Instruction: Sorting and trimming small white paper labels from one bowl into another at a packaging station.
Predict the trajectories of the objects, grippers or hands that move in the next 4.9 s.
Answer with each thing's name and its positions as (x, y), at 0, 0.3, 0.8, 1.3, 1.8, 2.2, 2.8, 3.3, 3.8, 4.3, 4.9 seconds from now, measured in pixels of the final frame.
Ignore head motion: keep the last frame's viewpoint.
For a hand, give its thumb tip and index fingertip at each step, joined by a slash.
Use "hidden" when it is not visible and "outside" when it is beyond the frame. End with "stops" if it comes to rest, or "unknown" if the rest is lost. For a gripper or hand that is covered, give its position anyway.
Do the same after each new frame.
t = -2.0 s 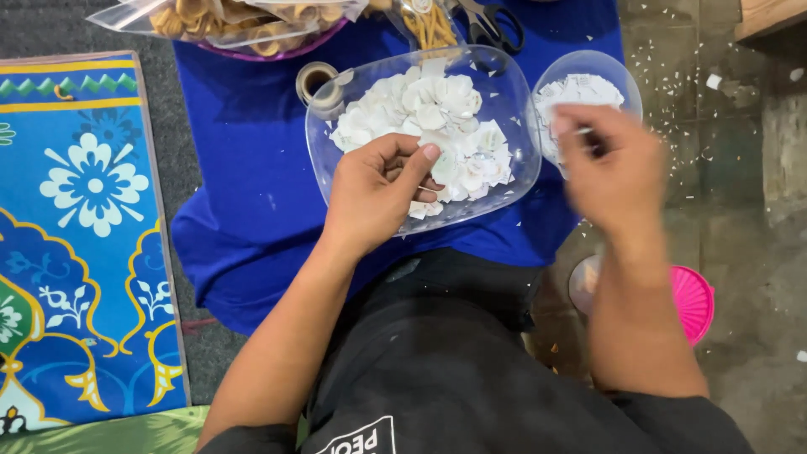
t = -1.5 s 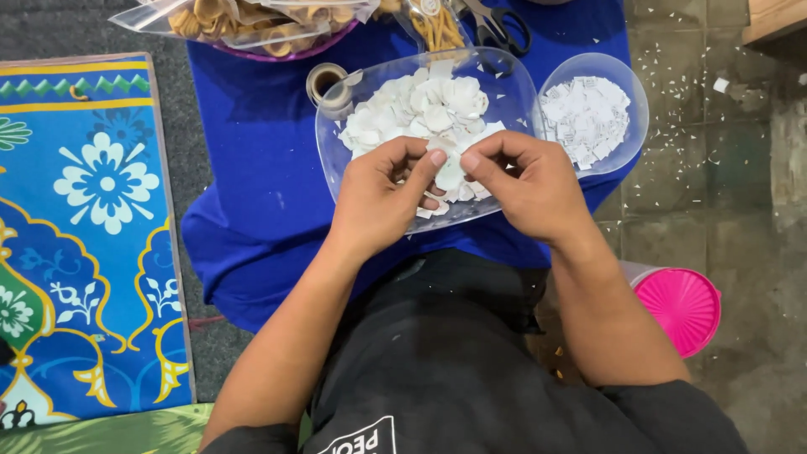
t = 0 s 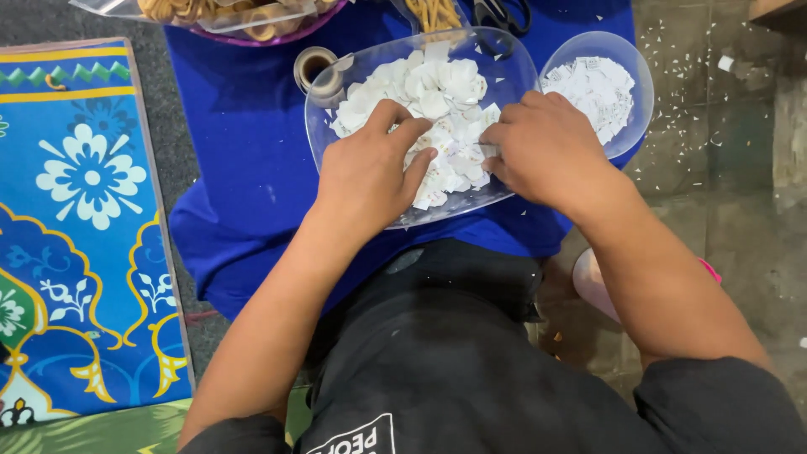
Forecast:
small square white paper label: hidden (486, 155) (469, 127) (477, 132) (479, 125) (601, 82) hidden hidden hidden hidden hidden
left hand: (428, 151)/(426, 126) (435, 153)/(434, 130) (454, 157)/(452, 139) (436, 162)/(439, 147) (443, 157)/(438, 137) (449, 155)/(447, 141) (450, 159)/(441, 137) (460, 156)/(453, 104) (458, 148)/(467, 141) (435, 144)/(438, 148) (448, 148)/(449, 131)
right hand: (493, 164)/(497, 146) (492, 161)/(499, 152) (470, 144)/(475, 130) (473, 146)/(466, 130) (473, 138)/(467, 125) (593, 89)/(590, 80) (468, 156)/(471, 145) (472, 144)/(473, 133) (577, 122)/(578, 94) (494, 140)/(506, 136) (486, 144)/(485, 133)

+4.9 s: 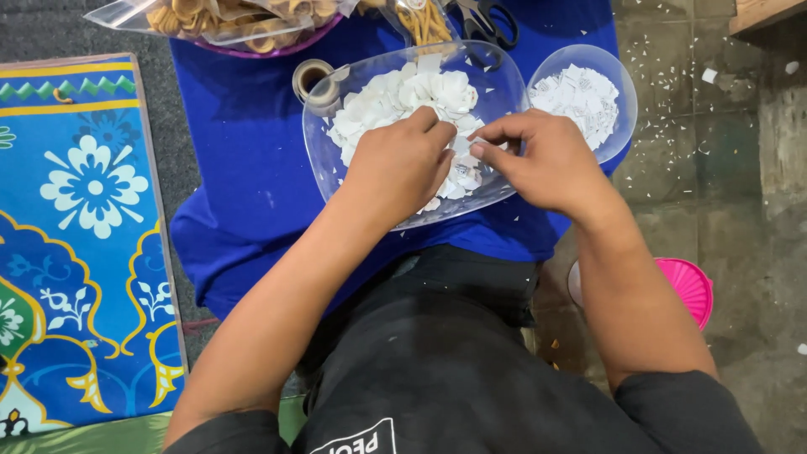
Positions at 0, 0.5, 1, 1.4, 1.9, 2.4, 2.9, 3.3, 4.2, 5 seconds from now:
small printed white paper label: (475, 143) (470, 137) (555, 118) hidden hidden hidden hidden hidden hidden hidden
small printed white paper label: hidden hidden hidden hidden (464, 162) (470, 149) (468, 136) (550, 118) hidden hidden
left hand: (443, 153)/(444, 138) (450, 149)/(458, 139) (453, 146)/(451, 134) (415, 149)/(427, 152) (417, 155)/(427, 147) (416, 155)/(429, 142) (440, 141)/(448, 136) (470, 142)/(472, 130) (400, 148)/(414, 138) (416, 169)/(420, 162)
right hand: (479, 149)/(478, 139) (466, 145)/(464, 126) (554, 118)/(552, 114) (478, 162)/(476, 145) (474, 162)/(475, 158) (487, 160)/(481, 156) (469, 139)/(468, 131) (552, 117)/(549, 113) (475, 154)/(469, 131) (457, 173)/(451, 148)

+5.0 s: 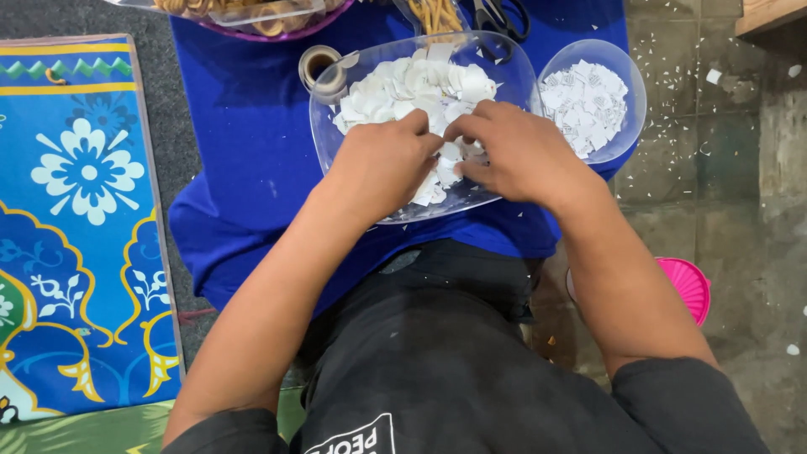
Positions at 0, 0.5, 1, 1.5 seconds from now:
left hand: (424, 161)/(428, 154) (422, 173)/(419, 170) (412, 175)/(408, 172) (413, 176)/(414, 173)
right hand: (465, 166)/(460, 140) (475, 134)/(467, 111) (463, 165)/(455, 144) (455, 168)/(456, 151)

